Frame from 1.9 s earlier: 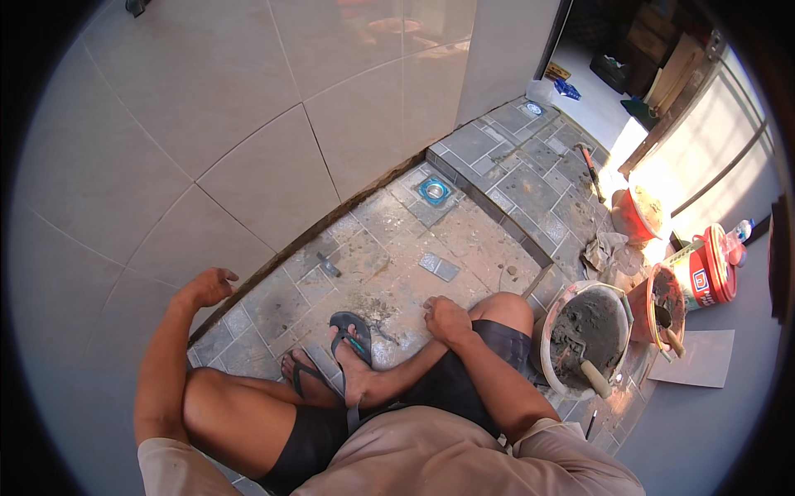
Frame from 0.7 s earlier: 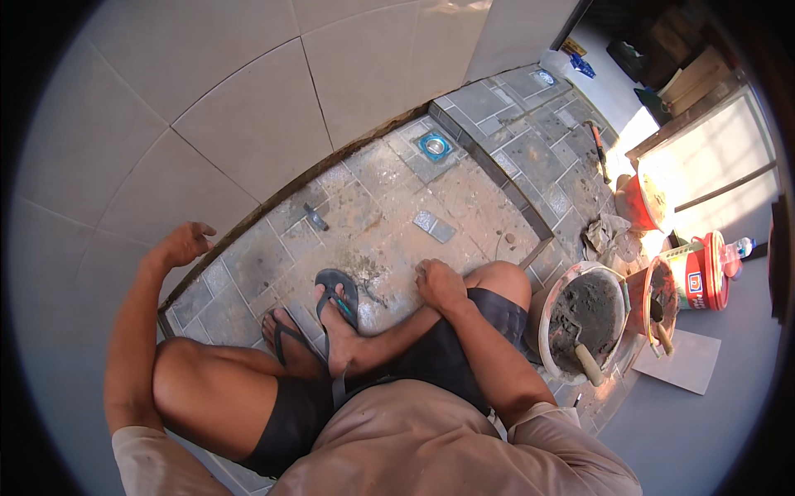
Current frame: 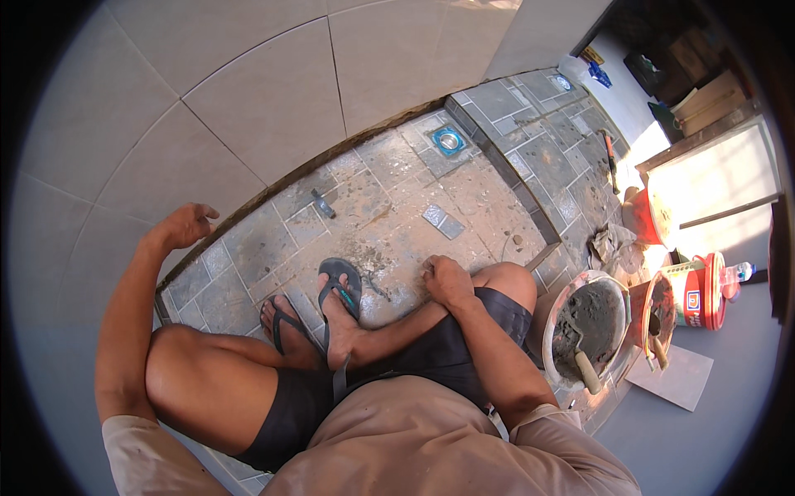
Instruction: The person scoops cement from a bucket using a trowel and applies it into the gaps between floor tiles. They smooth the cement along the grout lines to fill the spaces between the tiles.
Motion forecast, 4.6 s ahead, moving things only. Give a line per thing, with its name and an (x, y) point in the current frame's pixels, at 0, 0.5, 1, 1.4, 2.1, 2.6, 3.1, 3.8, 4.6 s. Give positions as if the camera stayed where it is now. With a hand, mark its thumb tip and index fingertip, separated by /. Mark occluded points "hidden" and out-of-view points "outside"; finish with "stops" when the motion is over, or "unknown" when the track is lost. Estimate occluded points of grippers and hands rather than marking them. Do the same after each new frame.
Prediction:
left hand: (210, 230)/(212, 217) (210, 231)/(212, 218) (205, 230)/(209, 219) (204, 229)/(207, 218) (206, 232)/(208, 220) (204, 231)/(207, 221) (205, 231)/(207, 221) (203, 243)/(204, 231) (230, 213)/(221, 213)

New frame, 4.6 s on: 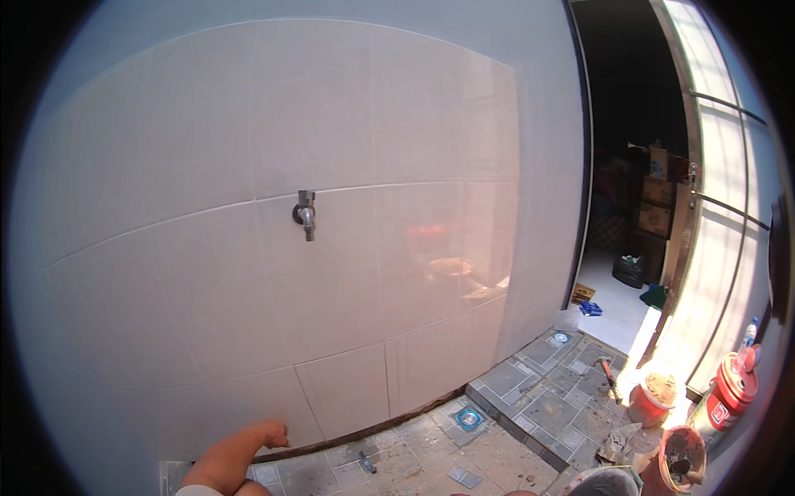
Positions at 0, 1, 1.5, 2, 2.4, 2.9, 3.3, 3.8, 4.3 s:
left hand: (289, 446)/(281, 444) (266, 440)/(273, 435) (263, 447)/(264, 442) (249, 453)/(249, 449) (256, 453)/(256, 448) (260, 454)/(260, 449) (254, 453)/(254, 448) stops

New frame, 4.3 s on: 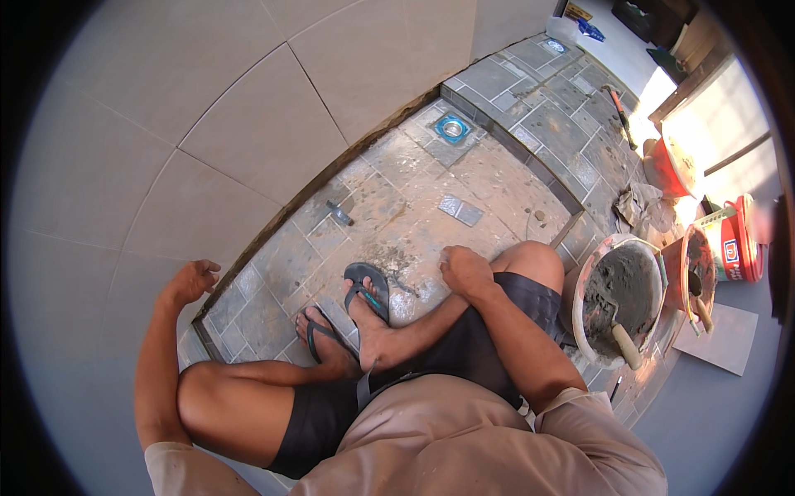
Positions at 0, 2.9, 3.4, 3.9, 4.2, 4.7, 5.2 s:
right hand: (443, 265)/(448, 260) (313, 218)/(316, 202) (295, 259)/(287, 239) (278, 268)/(273, 248) (259, 288)/(256, 268) (238, 302)/(235, 284) (223, 316)/(218, 306)

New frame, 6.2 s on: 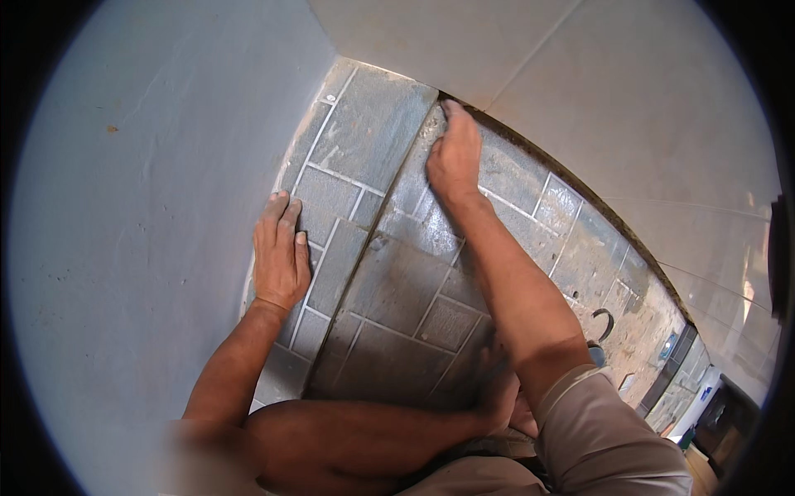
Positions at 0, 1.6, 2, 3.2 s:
left hand: (300, 233)/(297, 201) (289, 231)/(287, 201) (281, 222)/(272, 194) unknown
right hand: (449, 135)/(447, 103) (588, 244)/(608, 234) (624, 276)/(638, 277) (672, 322)/(679, 318)

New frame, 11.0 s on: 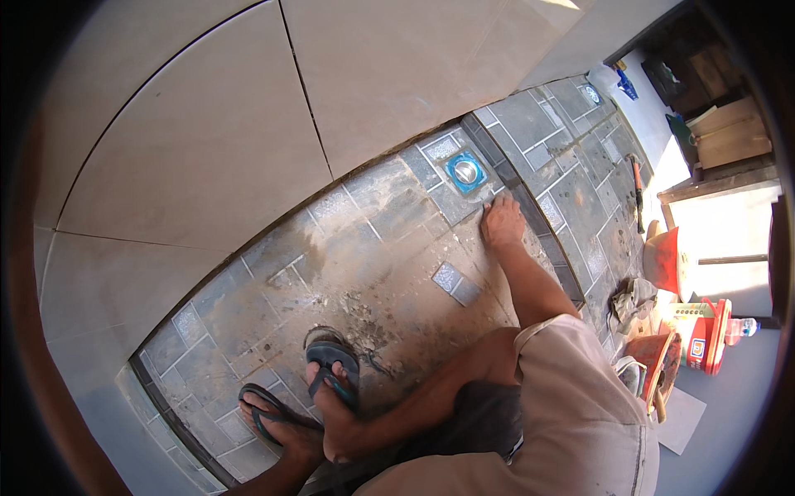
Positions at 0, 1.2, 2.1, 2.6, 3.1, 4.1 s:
wooden-handled cement trowel: hidden hidden (615, 495) (601, 437) (599, 431) (587, 427)
right hand: (487, 204)/(501, 190) (465, 257)/(472, 235) (411, 268)/(337, 260) (606, 418)/(608, 418) (598, 424)/(598, 424) (589, 422)/(588, 420)

